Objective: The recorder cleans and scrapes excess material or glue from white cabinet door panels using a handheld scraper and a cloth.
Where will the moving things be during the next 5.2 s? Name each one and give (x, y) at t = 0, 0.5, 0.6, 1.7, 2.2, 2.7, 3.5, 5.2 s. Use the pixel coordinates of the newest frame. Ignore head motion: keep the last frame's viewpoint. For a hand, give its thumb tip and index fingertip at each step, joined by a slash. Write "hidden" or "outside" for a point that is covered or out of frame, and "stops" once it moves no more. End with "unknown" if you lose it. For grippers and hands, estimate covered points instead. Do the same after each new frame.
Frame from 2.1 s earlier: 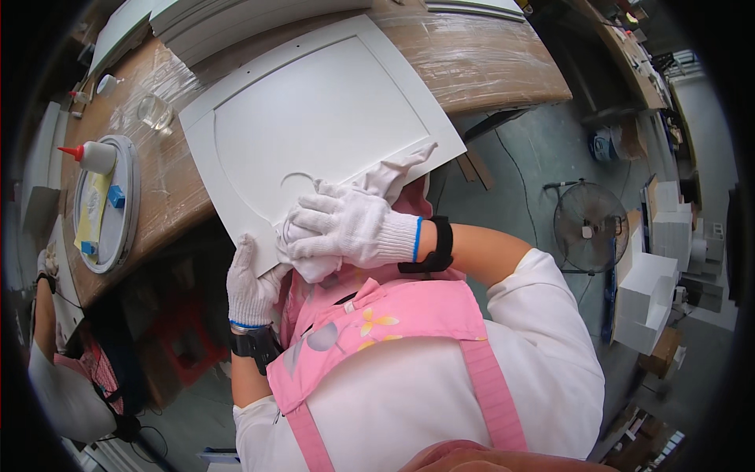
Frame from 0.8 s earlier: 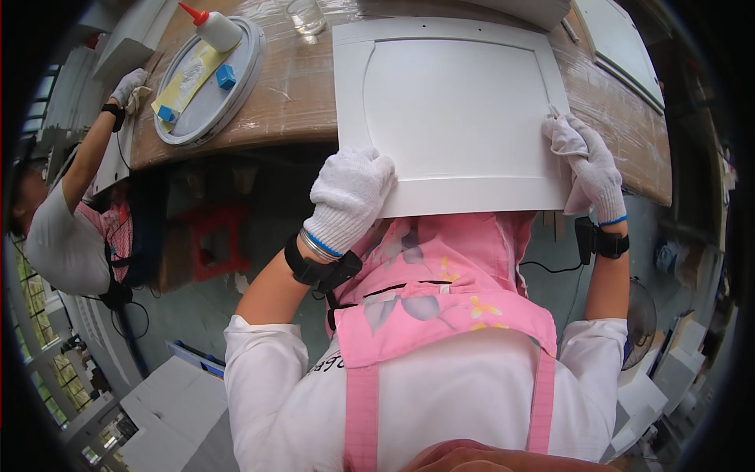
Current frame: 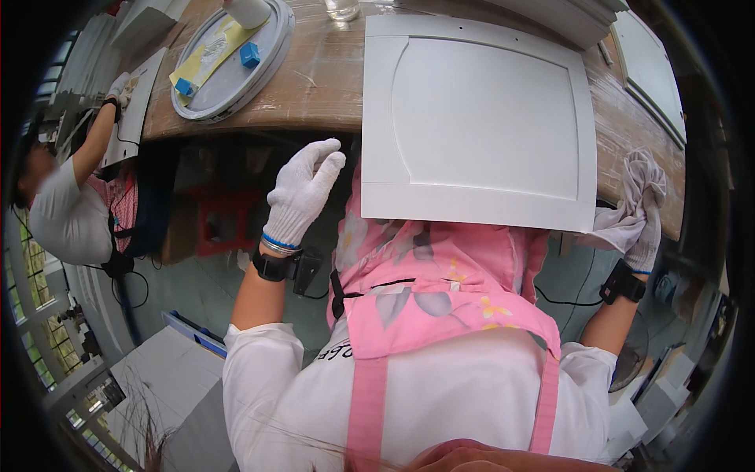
pale cleaning cloth: (631, 201) (625, 212) (630, 173) hidden hidden (602, 125) (590, 117) (592, 115)
small blue scraper block: (249, 54) (249, 54) (249, 54) (249, 54) (249, 54) (249, 54) hidden (241, 149)
left hand: (339, 156)/(333, 144) (373, 202)/(364, 201) (382, 205)/(373, 200) (381, 212)/(382, 219) (381, 214)/(385, 222) (361, 217)/(374, 223) (300, 175)/(368, 189) (246, 158)/(220, 132)
right hand: (646, 192)/(640, 177) (618, 154)/(613, 127) (552, 70)/(539, 45) (464, 39)/(449, 24) (462, 49)/(451, 37) (608, 93)/(593, 100) (601, 86)/(593, 81) (602, 93)/(595, 86)

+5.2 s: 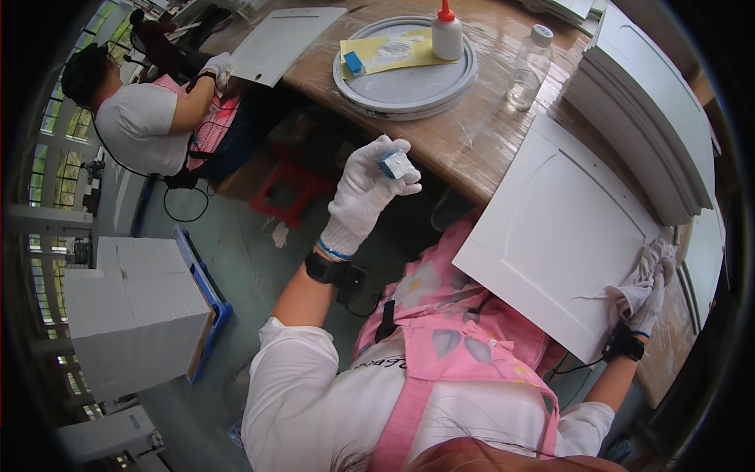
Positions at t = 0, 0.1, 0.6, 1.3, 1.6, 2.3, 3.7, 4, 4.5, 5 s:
pale cleaning cloth: (641, 281) (636, 276) (636, 281) (634, 298) (633, 299) (636, 296) (645, 284) (659, 245) (645, 277) (640, 281)
small blue scraper block: (394, 165) (385, 168) (364, 73) (382, 44) (382, 46) (377, 42) (389, 199) (378, 198) (391, 211) (414, 234)
left hand: (398, 178)/(388, 140) (388, 182)/(378, 146) (366, 66)/(352, 55) (385, 48)/(379, 37) (385, 51)/(379, 40) (381, 49)/(370, 30) (371, 197)/(386, 173) (361, 196)/(378, 172) (372, 206)/(390, 184) (401, 233)/(408, 212)
right hand: (657, 267)/(654, 258) (650, 261)/(647, 253) (652, 272)/(652, 263) (653, 281)/(649, 274) (653, 284)/(650, 276) (649, 278)/(640, 268) (639, 241)/(621, 250) (605, 174)/(587, 187) (653, 260)/(634, 269) (659, 264)/(660, 257)

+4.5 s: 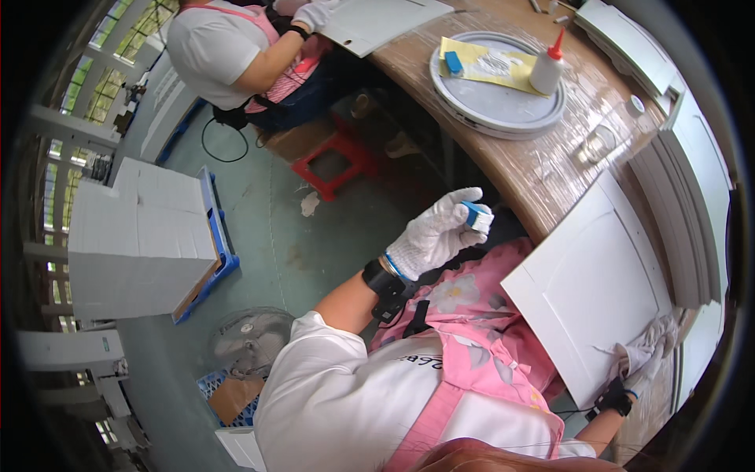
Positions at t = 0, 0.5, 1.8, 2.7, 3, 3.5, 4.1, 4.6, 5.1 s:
small blue scraper block: (477, 217) (490, 246) (499, 273) (504, 282) (506, 284) (505, 284) (506, 285) (507, 285) (503, 236)
left hand: (457, 206)/(476, 191) (472, 240)/(481, 222) (481, 277)/(499, 260) unknown
right hand: (657, 338)/(638, 340) (661, 343)/(663, 337) (660, 347)/(666, 337) (658, 346)/(667, 337) (658, 345)/(666, 336) (661, 354)/(666, 343) (658, 346)/(667, 336) stops

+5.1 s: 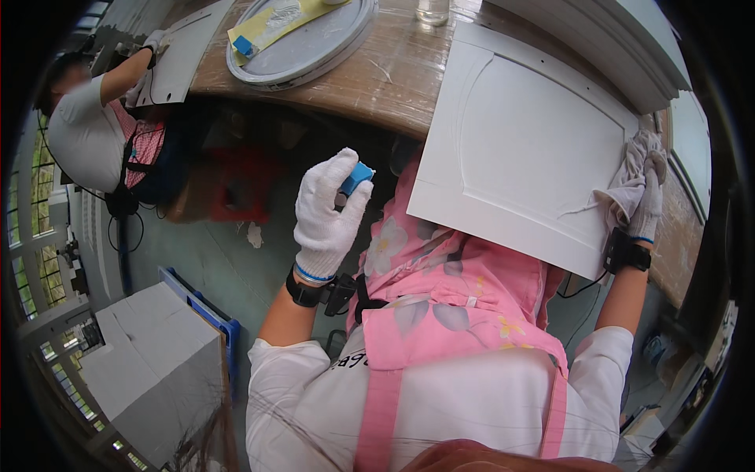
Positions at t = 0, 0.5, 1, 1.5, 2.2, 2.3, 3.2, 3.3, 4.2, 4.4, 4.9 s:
pale cleaning cloth: (628, 183) (627, 176) (648, 229) (655, 262) (649, 244) (649, 202) (669, 233) stops
small blue scraper block: (356, 178) (284, 34) (319, 38) (319, 38) (319, 38) (291, 51) (558, 233) (572, 251) (612, 300) (611, 299) (619, 302)
left hand: (365, 189)/(354, 157) (307, 58)/(284, 36) (313, 84)/(299, 55) (395, 126)/(394, 111) (361, 56)/(337, 47) (308, 53)/(270, 46) (520, 228)/(529, 187) (535, 247)/(542, 206) (413, 144)/(394, 102) (406, 140)/(387, 102) (403, 136)/(382, 100)
right hand: (649, 166)/(650, 153) (639, 163)/(641, 150) (675, 217)/(666, 204) (677, 241)/(670, 228) (687, 228)/(677, 209) (674, 194)/(684, 184) (559, 233)/(531, 205) (569, 241)/(538, 211) (610, 295)/(615, 292) (606, 294)/(612, 290) (611, 296)/(620, 295)

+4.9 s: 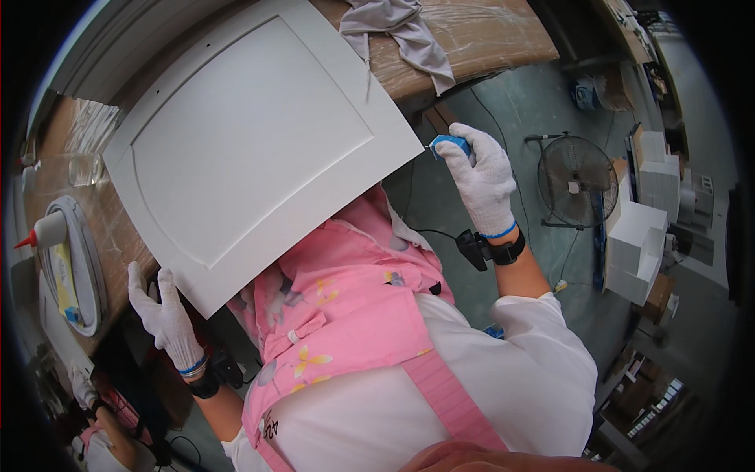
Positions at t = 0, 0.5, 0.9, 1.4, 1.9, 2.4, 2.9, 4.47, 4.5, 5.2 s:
small blue scraper block: (449, 145) (446, 147) (445, 146) (441, 140) (450, 140) (444, 142) (455, 135) (416, 133) (399, 131) (175, 252)
right hand: (440, 147)/(455, 129) (433, 145)/(449, 131) (431, 138)/(449, 129) (417, 130)/(440, 133) (428, 131)/(449, 135) (419, 131)/(441, 132) (434, 123)/(452, 125) (417, 100)/(389, 99) (398, 97)/(368, 101) (172, 204)/(189, 249)

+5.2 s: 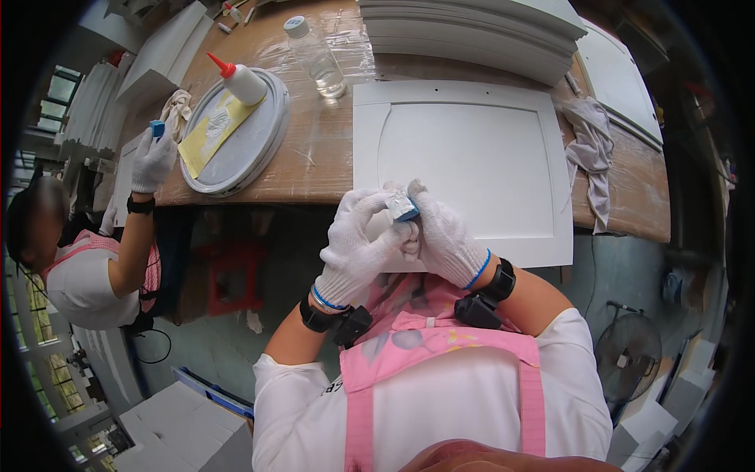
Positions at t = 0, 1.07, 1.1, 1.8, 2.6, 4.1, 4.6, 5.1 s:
white cabinet door panel: (465, 171) (465, 171) (465, 171) (465, 171) (453, 164) (472, 186) (474, 186) (462, 185)
pale cleaning cloth: (590, 150) (590, 150) (590, 150) (590, 150) hidden (586, 148) (657, 194) (490, 134)
small blue scraper block: (402, 208) (316, 159) (306, 156) (238, 145) stops
left hand: (400, 228)/(394, 199) (322, 177)/(309, 170) (311, 173)/(297, 169) (318, 184)/(316, 187) (349, 252)/(351, 213) (367, 236)/(382, 230) (371, 241)/(389, 239) (336, 233)/(395, 233)
right hand: (420, 176)/(404, 214) (475, 196)/(457, 201) (489, 194)/(472, 197) (574, 161)/(564, 157) (583, 178)/(588, 168) (581, 129)/(595, 105) (682, 189)/(677, 171) (495, 127)/(493, 97)

